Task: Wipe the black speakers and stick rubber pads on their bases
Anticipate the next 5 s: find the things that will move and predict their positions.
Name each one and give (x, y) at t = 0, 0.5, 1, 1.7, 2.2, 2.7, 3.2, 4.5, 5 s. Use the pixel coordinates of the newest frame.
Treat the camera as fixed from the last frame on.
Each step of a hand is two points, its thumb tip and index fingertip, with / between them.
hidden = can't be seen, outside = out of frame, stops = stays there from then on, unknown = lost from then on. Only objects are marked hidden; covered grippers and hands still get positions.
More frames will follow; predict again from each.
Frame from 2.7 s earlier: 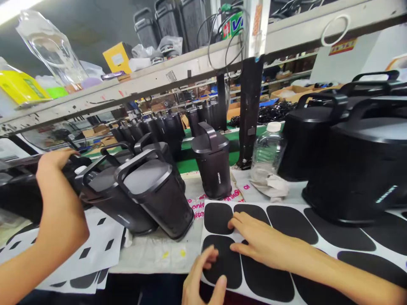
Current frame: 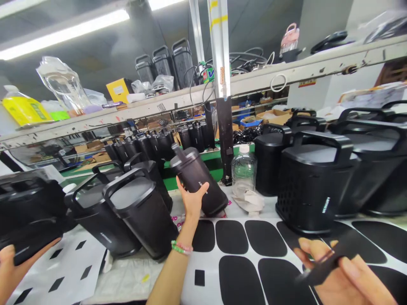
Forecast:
black speaker with handle: (198, 180) (215, 199) (197, 194) (202, 196) (203, 197) (203, 197) (202, 197) hidden (228, 214)
black rubber pad: hidden (262, 220) (211, 205) (201, 197) (197, 197) (197, 197) (195, 198) hidden hidden
left hand: (205, 181)/(180, 173) (197, 191)/(203, 182) (186, 195)/(201, 190) (190, 197)/(205, 190) stops

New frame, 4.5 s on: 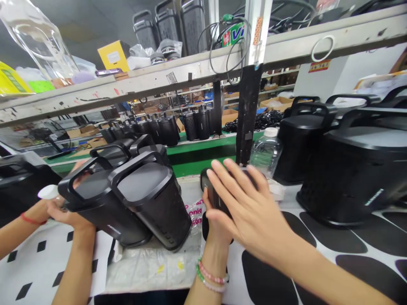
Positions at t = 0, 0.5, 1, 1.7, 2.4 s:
black speaker with handle: hidden (266, 208) (281, 232) (257, 227) (277, 241)
white wiping cloth: (276, 190) hidden hidden (264, 188) (262, 213)
right hand: (223, 203)/(221, 161) (291, 221)/(274, 169) (308, 252)/(269, 178) (258, 189)/(258, 187) (227, 244)/(214, 218)

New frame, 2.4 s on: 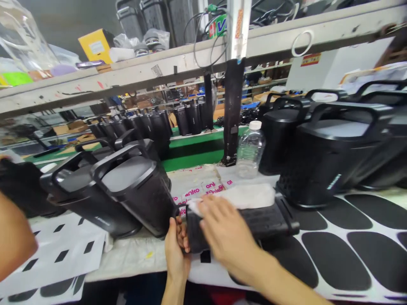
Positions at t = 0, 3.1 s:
black speaker with handle: (251, 222) (234, 230)
white wiping cloth: (238, 198) (268, 215)
left hand: (177, 219)/(182, 222) (192, 237)/(185, 224)
right hand: (206, 226)/(197, 205) (270, 209)/(263, 192)

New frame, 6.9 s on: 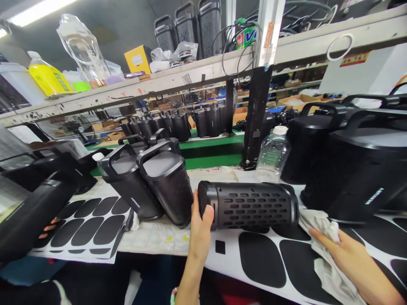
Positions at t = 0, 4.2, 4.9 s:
black speaker with handle: (248, 206) (278, 196) (225, 189)
white wiping cloth: (328, 252) (354, 149) (276, 173)
left hand: (205, 204)/(197, 189) (243, 257)/(209, 193) (239, 193)/(192, 172)
right hand: (307, 227)/(309, 226) (327, 141)/(325, 174) (276, 170)/(262, 174)

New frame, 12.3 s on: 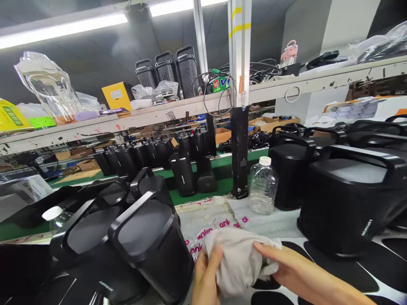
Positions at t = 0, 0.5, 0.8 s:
white wiping cloth: (238, 258) (261, 274) (267, 263)
left hand: (212, 240)/(222, 239) (230, 230)/(217, 222) (235, 242)/(231, 233)
right hand: (254, 239)/(240, 247) (284, 241)/(283, 227) (300, 237)/(291, 220)

